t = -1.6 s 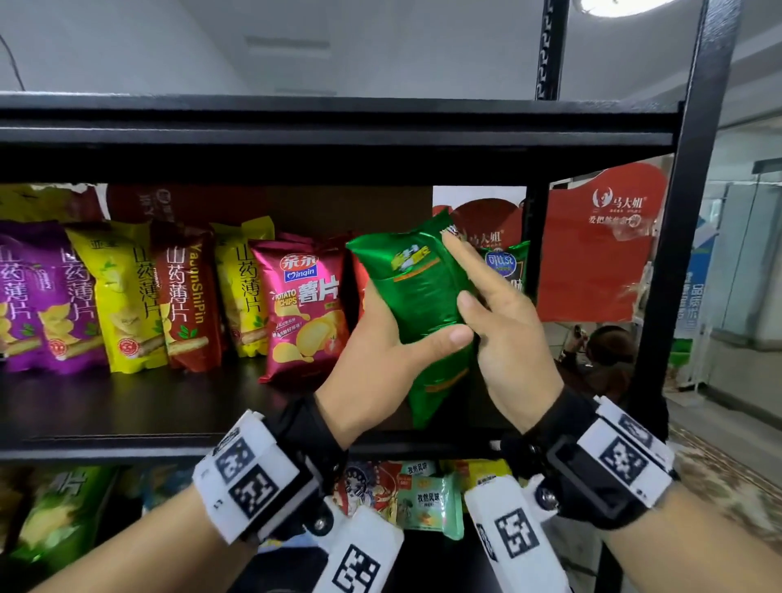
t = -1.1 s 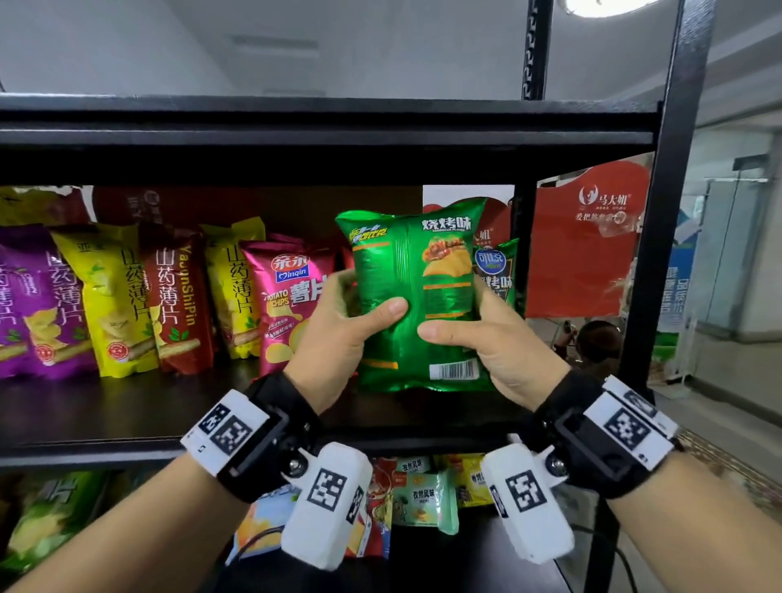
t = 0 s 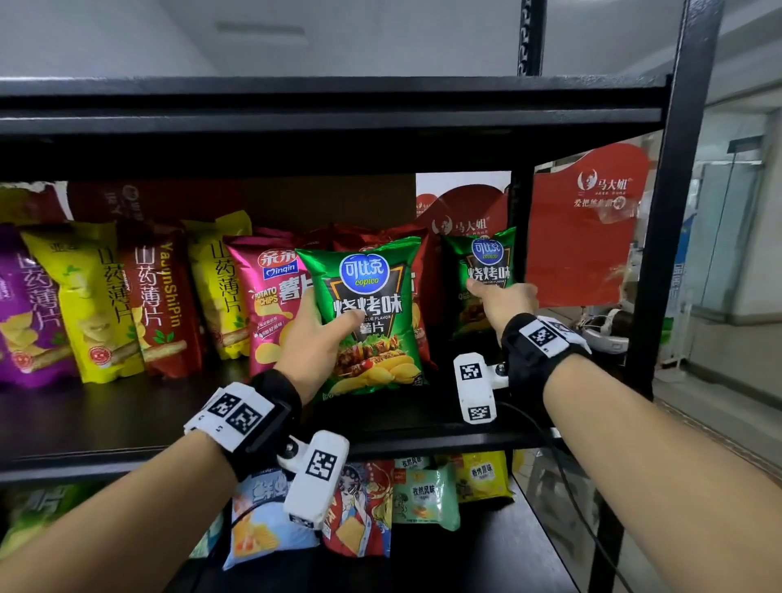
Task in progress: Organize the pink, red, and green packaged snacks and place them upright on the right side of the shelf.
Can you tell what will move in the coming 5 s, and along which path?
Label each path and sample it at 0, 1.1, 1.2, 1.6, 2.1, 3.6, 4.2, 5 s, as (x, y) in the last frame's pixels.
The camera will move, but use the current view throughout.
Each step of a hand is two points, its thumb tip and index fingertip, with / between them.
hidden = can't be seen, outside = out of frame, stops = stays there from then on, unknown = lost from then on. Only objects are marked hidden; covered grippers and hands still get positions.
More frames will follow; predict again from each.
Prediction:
green barbecue chip bag: (367, 318) (370, 316) (367, 317) (370, 315) (316, 277) stops
green barbecue chip bag: (481, 279) (472, 284) (483, 278) (502, 263) (427, 295) (459, 298) (452, 239) (491, 264)
left hand: (367, 309)/(340, 281) (359, 316)/(341, 286) (359, 317)/(342, 288) (384, 319)/(312, 267) (444, 281)/(395, 233) (362, 309)/(377, 232) (445, 280)/(399, 186) (507, 329)/(465, 212)
right hand: (465, 279)/(511, 293) (455, 292)/(504, 283) (461, 283)/(513, 280) (472, 270)/(538, 252) (421, 324)/(446, 250) (466, 252)/(441, 267) (659, 171)/(467, 232) (549, 234)/(473, 254)

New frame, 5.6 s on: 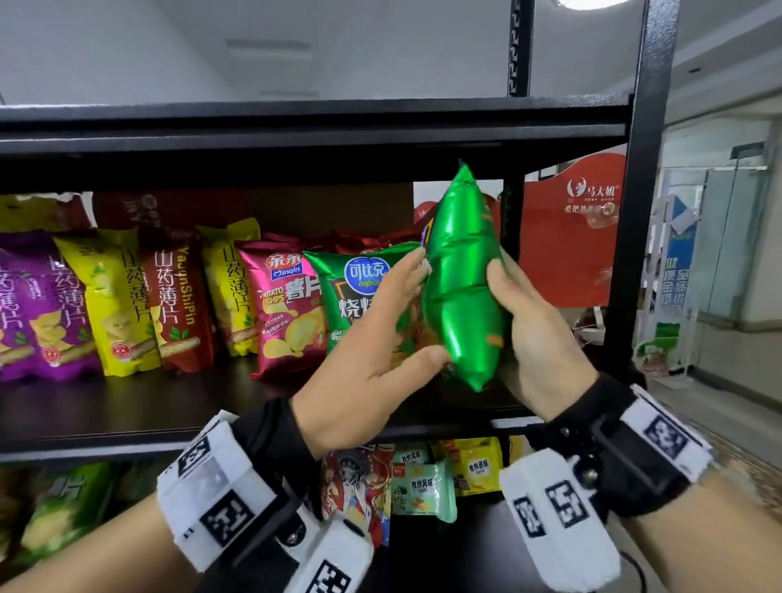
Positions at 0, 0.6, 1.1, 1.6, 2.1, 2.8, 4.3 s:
green barbecue chip bag: (359, 300) (359, 300) (359, 300) (367, 314) (383, 302) (481, 293) (462, 362)
green barbecue chip bag: (464, 279) (435, 288) (477, 258) (477, 287) (466, 283) hidden hidden
left hand: (441, 351)/(434, 254) (423, 308)/(412, 274) (369, 297)/(304, 246) (383, 343)/(328, 284) (402, 346)/(352, 290) (493, 322)/(448, 280) (436, 369)/(453, 372)
right hand: (488, 262)/(465, 244) (474, 285)/(457, 265) (455, 274)/(458, 268) (457, 301)/(511, 289) (440, 298)/(498, 296) (510, 255)/(483, 279) (483, 338)/(469, 347)

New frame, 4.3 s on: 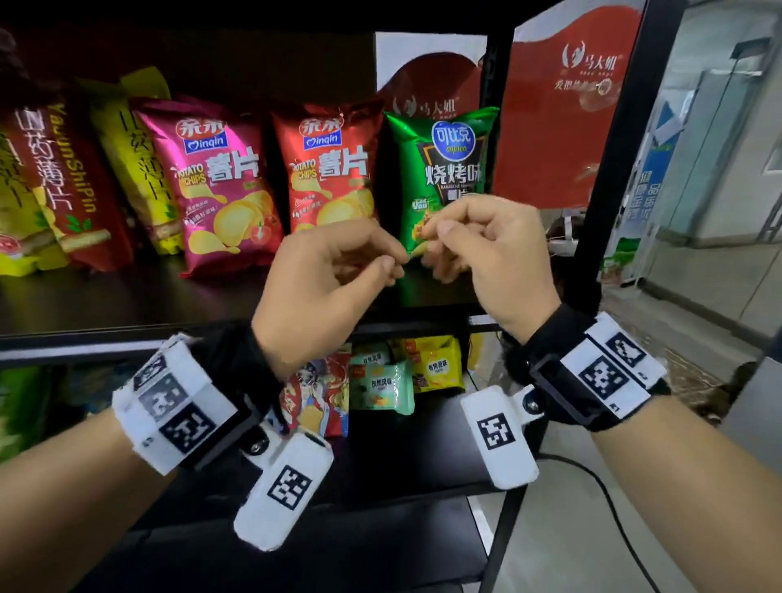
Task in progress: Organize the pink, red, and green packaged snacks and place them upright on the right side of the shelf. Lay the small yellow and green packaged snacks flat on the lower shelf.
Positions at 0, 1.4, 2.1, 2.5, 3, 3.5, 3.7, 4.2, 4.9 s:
small yellow snack packet: (433, 363) (438, 367) (441, 398) (403, 430) (398, 433) (404, 432) (411, 427) (392, 426) (399, 416)
left hand: (387, 257)/(407, 260) (387, 424)/(412, 385) (393, 428)/(387, 386) (385, 430)/(379, 412) (376, 427)/(370, 422) (366, 421)/(375, 426) (376, 440)/(382, 435) (346, 420)/(356, 427) (360, 419)/(364, 430)
right hand: (446, 222)/(429, 233) (427, 369)/(449, 364) (430, 408)/(452, 390) (413, 436)/(411, 410) (427, 401)/(415, 422) (438, 398)/(427, 424) (443, 397)/(427, 418) (425, 411)/(423, 436) (438, 414)/(432, 432)

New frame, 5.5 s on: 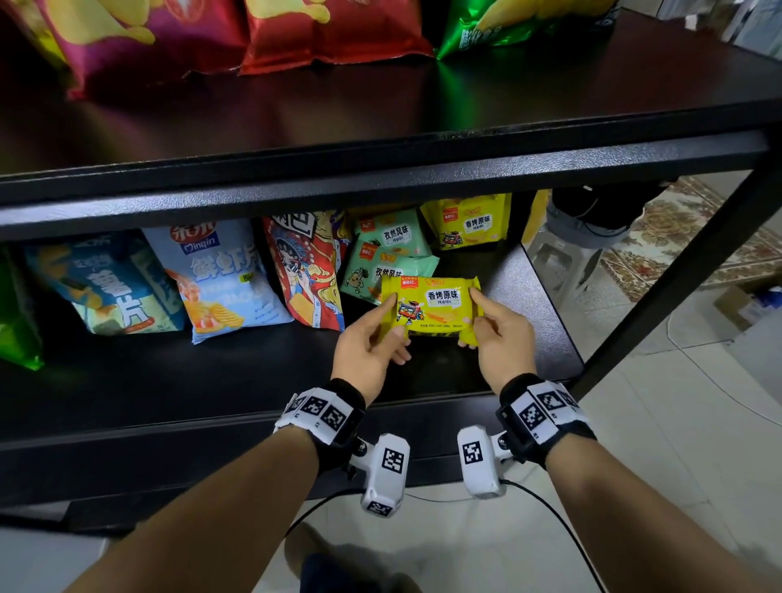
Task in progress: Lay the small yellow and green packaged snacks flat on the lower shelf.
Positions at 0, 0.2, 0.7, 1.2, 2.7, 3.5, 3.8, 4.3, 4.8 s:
small yellow snack packet: (430, 307) (428, 303) (436, 312) (453, 311) (443, 310) (409, 304) (411, 306) (442, 305) (493, 285)
small yellow snack packet: (467, 221) (467, 221) (467, 221) (467, 221) (467, 221) (468, 226) (453, 239) (492, 233) (480, 226)
left hand: (396, 329)/(389, 292) (396, 339)/(390, 288) (400, 305)/(397, 296) (433, 297)/(417, 285) (427, 328)/(417, 290) (403, 306)/(390, 288) (403, 318)/(389, 301) (434, 317)/(418, 305) (430, 274)/(426, 278)
right hand: (477, 316)/(471, 287) (448, 332)/(459, 290) (470, 312)/(475, 324) (489, 276)/(482, 298) (454, 308)/(447, 302) (472, 227)/(479, 211) (476, 224)/(481, 210) (493, 216)/(498, 197) (487, 225)/(515, 227)

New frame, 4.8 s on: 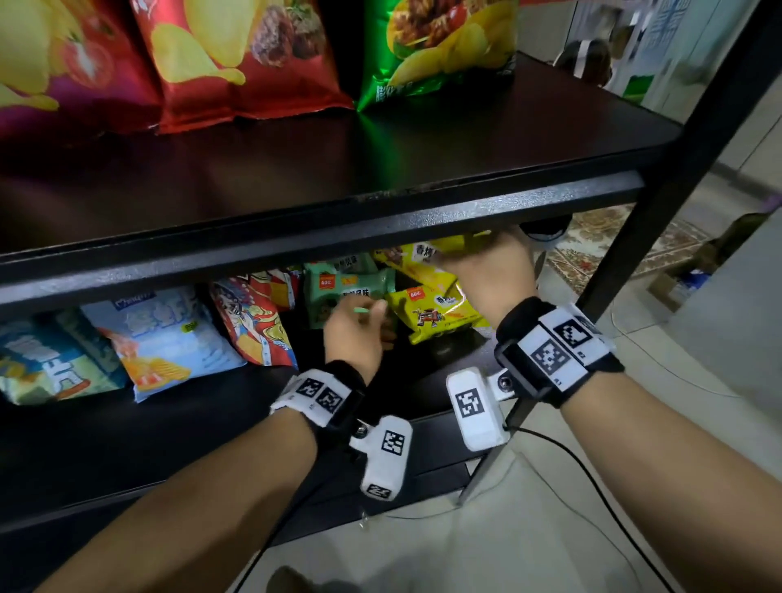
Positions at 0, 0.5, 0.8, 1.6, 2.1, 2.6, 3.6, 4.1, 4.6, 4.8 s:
small yellow snack packet: (422, 257) (346, 338) (345, 366) (346, 359) (346, 354) (341, 357) (352, 333) (350, 348) (373, 334) (365, 314)
left hand: (382, 302)/(378, 306) (339, 337)/(340, 327) (295, 340)/(325, 354) (300, 376)/(299, 382) (306, 378)/(310, 378) (291, 392)/(316, 372) (346, 343)/(356, 339) (348, 365)/(312, 339) (324, 336)/(314, 335) (336, 327)/(332, 329)
right hand: (429, 253)/(455, 253) (372, 321)/(370, 317) (378, 325)/(364, 340) (393, 343)/(374, 360) (394, 339)/(382, 362) (389, 343)/(373, 363) (360, 390)/(353, 408) (402, 332)/(386, 335) (386, 344)/(385, 333) (377, 342)/(384, 310)

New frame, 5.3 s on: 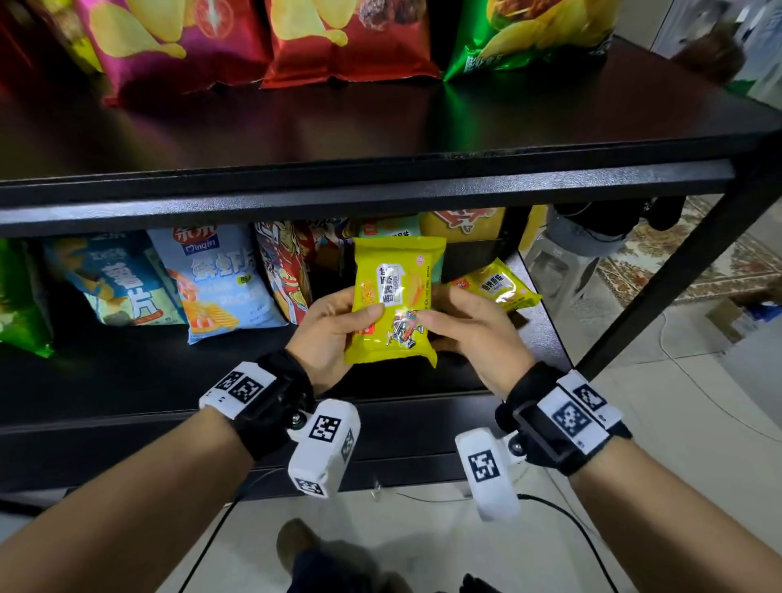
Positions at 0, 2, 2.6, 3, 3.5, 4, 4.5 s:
small yellow snack packet: (499, 287) (502, 271) (488, 244) stops
small yellow snack packet: (395, 301) hidden hidden hidden hidden (491, 218) (491, 218)
small mint-green snack packet: (383, 265) (383, 265) (383, 265) (430, 265) (429, 295) (403, 312) (398, 312)
right hand: (418, 317)/(414, 291) (499, 276)/(537, 277) (489, 247)/(512, 243) (490, 251)/(544, 242) (441, 276)/(432, 285) (446, 292)/(427, 300) (452, 286)/(439, 312)

